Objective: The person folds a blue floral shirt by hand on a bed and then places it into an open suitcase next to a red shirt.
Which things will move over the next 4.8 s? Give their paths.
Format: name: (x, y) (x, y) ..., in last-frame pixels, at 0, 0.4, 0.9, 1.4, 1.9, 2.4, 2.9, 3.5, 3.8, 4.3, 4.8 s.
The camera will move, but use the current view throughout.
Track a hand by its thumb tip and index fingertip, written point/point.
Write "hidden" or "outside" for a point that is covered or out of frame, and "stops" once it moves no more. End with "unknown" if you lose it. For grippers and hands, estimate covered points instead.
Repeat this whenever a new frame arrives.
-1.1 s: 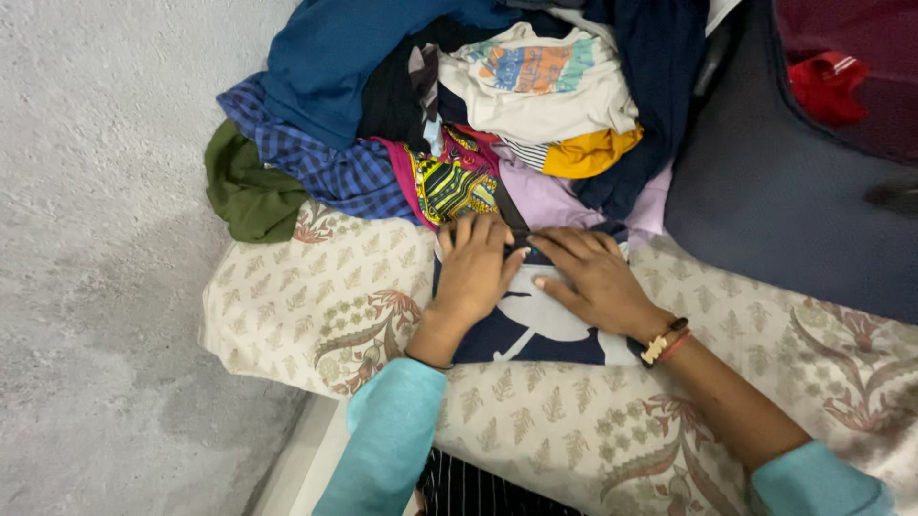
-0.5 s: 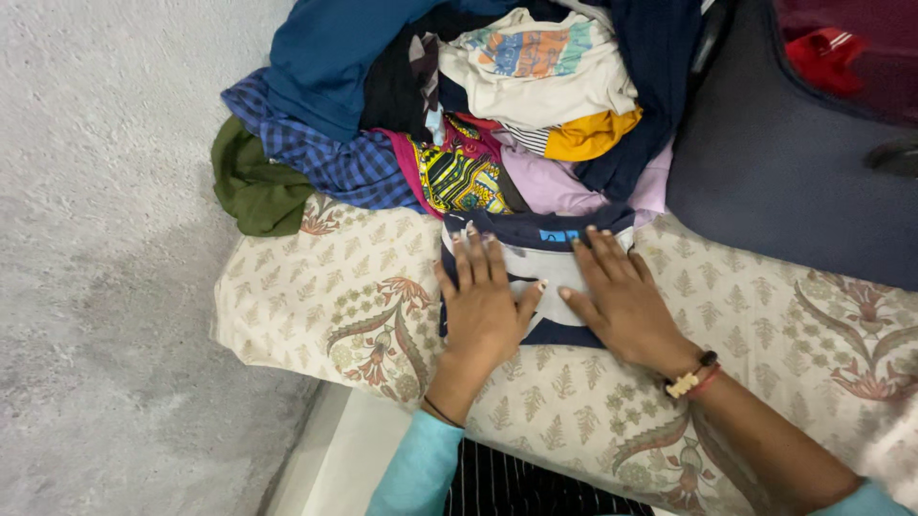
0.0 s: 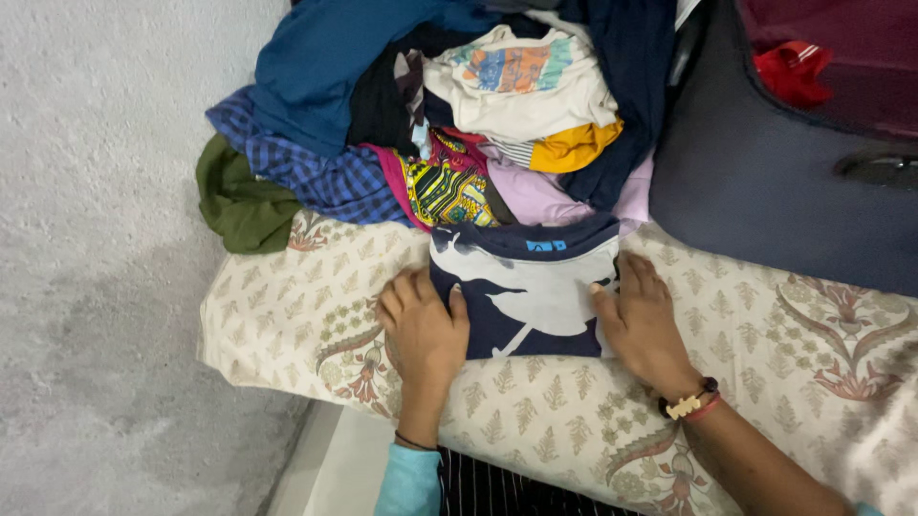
navy and white floral shirt: (525, 291) (526, 299) (537, 298) (796, 151) outside outside (871, 109) (865, 109) (857, 110) (864, 103) outside
left hand: (457, 288)/(421, 266) (458, 287)/(430, 285) (452, 284)/(456, 251) (633, 138)/(634, 71) (894, 63)/(898, 18) (874, 78)/(872, 70) (782, 106)/(804, 62) (785, 114)/(793, 62) (799, 131)/(791, 76) (763, 152)/(787, 100) (912, 108)/(894, 53)
right hand: (595, 292)/(625, 257) (594, 297)/(611, 268) (617, 279)/(612, 245) outside outside outside outside/(915, 98) (894, 129)/(906, 89) (860, 158)/(863, 125) (869, 169)/(870, 117) outside

